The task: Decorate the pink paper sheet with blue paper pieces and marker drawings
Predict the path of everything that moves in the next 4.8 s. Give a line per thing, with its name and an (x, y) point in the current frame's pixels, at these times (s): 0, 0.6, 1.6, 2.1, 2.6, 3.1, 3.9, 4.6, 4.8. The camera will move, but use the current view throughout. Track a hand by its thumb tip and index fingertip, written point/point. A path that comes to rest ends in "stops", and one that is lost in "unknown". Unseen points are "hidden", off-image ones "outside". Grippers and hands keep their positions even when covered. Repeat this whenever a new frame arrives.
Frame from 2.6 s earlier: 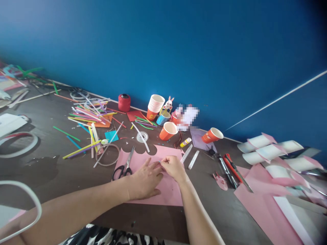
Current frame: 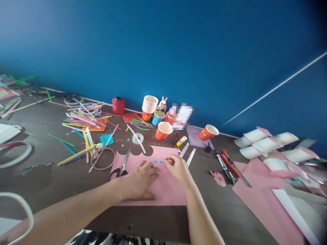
black-handled scissors: (122, 168) (122, 168) (122, 168) (120, 168) (122, 174) (140, 177) (144, 182) stops
thin roll of double-sided tape: (103, 159) (103, 159) (103, 159) (104, 157) (111, 152) (118, 160) (122, 162) (128, 163) (127, 162)
left hand: (158, 198)/(161, 177) (157, 196)/(163, 174) (154, 181)/(156, 177) (104, 170)/(105, 165) (105, 162)/(107, 163) (114, 168)/(116, 170) (116, 167)/(119, 170) (124, 169)/(124, 174) (123, 169)/(124, 173)
right hand: (167, 161)/(166, 161) (167, 162)/(166, 165) (165, 158)/(168, 164) (115, 180)/(119, 180) (122, 180)/(126, 179) (141, 186)/(145, 178) (150, 192)/(151, 183) (150, 189)/(151, 185) (148, 188)/(151, 186)

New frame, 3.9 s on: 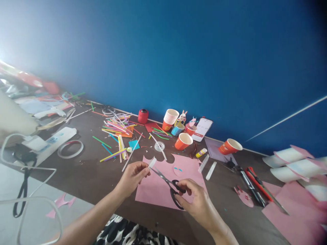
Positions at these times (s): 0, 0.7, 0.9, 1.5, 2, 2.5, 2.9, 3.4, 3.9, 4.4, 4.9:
black-handled scissors: (171, 184) (173, 184) (173, 183) (167, 180) (161, 175) (156, 173) (161, 181) (163, 187) (148, 174) (145, 168) (145, 168)
thin roll of double-sided tape: (151, 165) (153, 166) (152, 165) (145, 161) (127, 147) stops
small snippet of white tape: hidden hidden hidden hidden (151, 152) (151, 152) (163, 164) (166, 167) (184, 168) (190, 166) hidden
left hand: (149, 168)/(150, 171) (156, 171)/(154, 175) (155, 170)/(154, 174) (149, 169)/(148, 171) (141, 161)/(144, 153) (158, 165)/(158, 168) (162, 174)/(161, 179) (163, 178)/(163, 183) (152, 170)/(151, 169) (165, 169)/(165, 168) (183, 170)/(180, 171)
right hand: (177, 194)/(177, 186) (177, 191)/(178, 188) (176, 189)/(178, 189) (171, 185)/(171, 184) (162, 180)/(163, 181) (162, 183)/(161, 187) (170, 169)/(167, 162) (167, 169)/(166, 170) (184, 168)/(183, 169) (191, 168)/(190, 169) (191, 169)/(190, 172)

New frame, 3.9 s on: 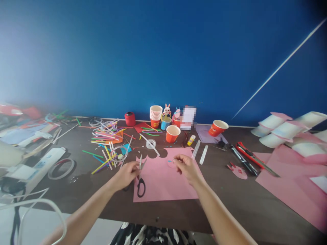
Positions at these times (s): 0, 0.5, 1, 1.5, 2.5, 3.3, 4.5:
black-handled scissors: (138, 174) (134, 169) stops
small snippet of white tape: (174, 159) (181, 157) hidden hidden hidden hidden hidden
left hand: (143, 170)/(143, 169) (156, 165)/(157, 164) (175, 162)/(174, 163) (174, 163)/(175, 165) (171, 158)/(171, 162) stops
right hand: (174, 160)/(174, 161) (182, 158)/(182, 159) (182, 159)/(182, 162) (182, 159)/(182, 162) (175, 162)/(174, 163) (175, 162)/(175, 166) (175, 162)/(175, 166)

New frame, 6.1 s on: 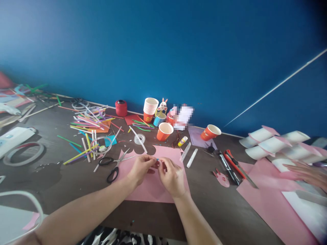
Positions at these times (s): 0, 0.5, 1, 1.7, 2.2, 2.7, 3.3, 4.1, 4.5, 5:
right hand: (162, 163)/(159, 161) (161, 162)/(159, 161) (160, 159)/(157, 160) (159, 162)/(155, 158) (159, 162)/(154, 157) (162, 162)/(158, 159) (161, 162)/(161, 163) (162, 162)/(161, 161) (161, 161)/(160, 164) (160, 162)/(160, 165)

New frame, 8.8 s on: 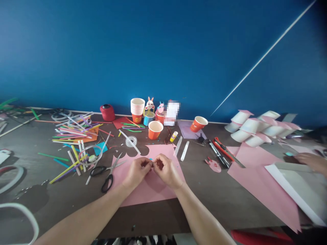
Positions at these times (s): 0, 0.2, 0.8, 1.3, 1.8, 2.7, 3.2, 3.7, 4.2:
right hand: (156, 164)/(155, 164) (155, 163)/(155, 164) (157, 162)/(157, 163) (158, 162)/(157, 162) (158, 163)/(154, 164) (182, 120)/(184, 117) (170, 119)/(172, 119) stops

